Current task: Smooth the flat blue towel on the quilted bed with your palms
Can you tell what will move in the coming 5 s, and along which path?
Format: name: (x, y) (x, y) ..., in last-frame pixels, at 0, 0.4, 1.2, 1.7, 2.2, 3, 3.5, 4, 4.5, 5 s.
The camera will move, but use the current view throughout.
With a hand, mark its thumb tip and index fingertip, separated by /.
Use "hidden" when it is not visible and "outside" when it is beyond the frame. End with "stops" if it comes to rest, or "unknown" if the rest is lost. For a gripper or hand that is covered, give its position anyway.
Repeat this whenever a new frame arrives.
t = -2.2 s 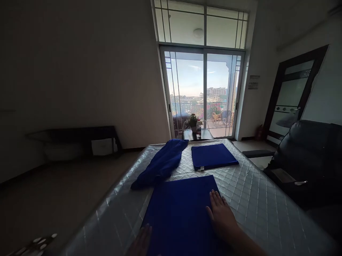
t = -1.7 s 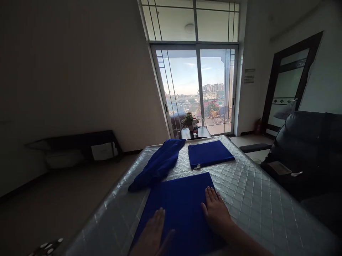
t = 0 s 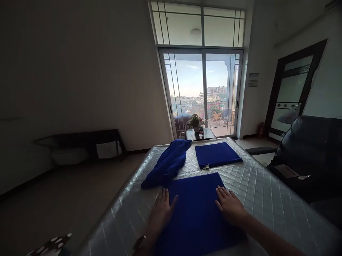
left hand: (177, 196)/(167, 190) (177, 196)/(167, 190) (180, 194)/(168, 189) (216, 183)/(217, 176) unknown
right hand: (215, 200)/(216, 189) (211, 183)/(213, 174) (212, 182)/(214, 174) (213, 184)/(212, 174) (213, 182)/(214, 174) (212, 182)/(213, 174) (212, 183)/(213, 174) (213, 190)/(215, 180) (214, 190)/(215, 180) (216, 192)/(215, 181)

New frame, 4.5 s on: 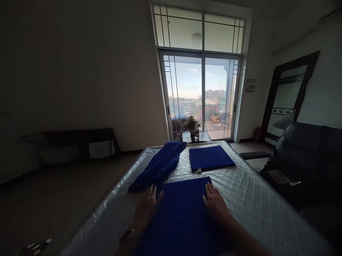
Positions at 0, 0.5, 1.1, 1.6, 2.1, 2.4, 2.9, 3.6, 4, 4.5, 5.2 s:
left hand: (163, 192)/(156, 186) (210, 199)/(209, 188) (167, 202)/(162, 193) (167, 204)/(160, 194) (166, 204)/(157, 194) (165, 205)/(157, 195) (177, 208)/(170, 196) (179, 216)/(174, 201) (165, 224)/(160, 208) (165, 224)/(160, 208) (201, 226)/(196, 208)
right hand: (203, 196)/(206, 185) (205, 198)/(205, 186) (204, 196)/(206, 186) (203, 196)/(206, 185) (203, 202)/(207, 190) (204, 203)/(207, 192) (206, 204)/(208, 192) (206, 204)/(208, 192) (205, 204)/(208, 192) (205, 213)/(209, 199) (207, 219)/(208, 204)

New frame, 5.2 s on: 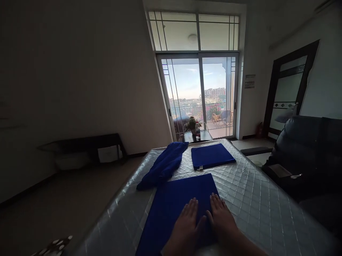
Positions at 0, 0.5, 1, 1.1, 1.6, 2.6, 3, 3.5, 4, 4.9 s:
left hand: (202, 217)/(198, 202) (187, 215)/(184, 202) unknown
right hand: (208, 212)/(209, 198) (208, 211)/(209, 197) (208, 212)/(210, 198) (207, 217)/(210, 201) (210, 229)/(212, 210) (210, 229)/(211, 211) (212, 229)/(210, 211) (206, 206)/(208, 193) stops

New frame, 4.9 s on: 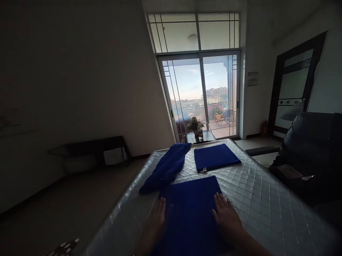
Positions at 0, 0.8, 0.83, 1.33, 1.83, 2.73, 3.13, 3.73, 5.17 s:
right hand: (213, 210)/(215, 197) (210, 208)/(211, 195) (209, 206)/(211, 193) (207, 195)/(211, 184) (208, 195)/(211, 184) (208, 195)/(211, 184) (207, 194)/(211, 183) (206, 185)/(209, 176) unknown

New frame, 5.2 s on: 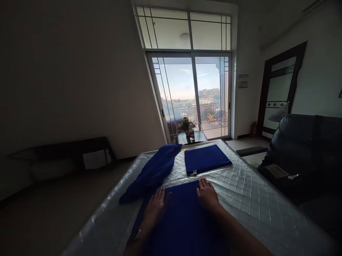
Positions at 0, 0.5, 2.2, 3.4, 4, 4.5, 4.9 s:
left hand: (169, 197)/(166, 189) (160, 198)/(154, 192) (187, 199)/(183, 189) (159, 205)/(152, 197) (159, 205)/(151, 197) (173, 196)/(166, 191) (197, 190)/(195, 182)

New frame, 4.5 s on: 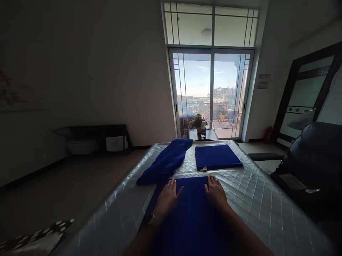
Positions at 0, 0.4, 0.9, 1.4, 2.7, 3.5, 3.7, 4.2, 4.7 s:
left hand: (184, 188)/(177, 182) (207, 186)/(205, 179) (167, 189)/(161, 183) (168, 189)/(162, 183) (211, 202)/(209, 190) (171, 201)/(167, 192) (168, 200)/(163, 191) (168, 199)/(162, 191) unknown
right hand: (206, 185)/(209, 177) (207, 186)/(209, 177) (207, 185)/(209, 177) (208, 186)/(209, 178) (211, 200)/(211, 189) (210, 199)/(212, 188) (210, 200)/(212, 188) (209, 208)/(212, 195) (210, 208)/(212, 195)

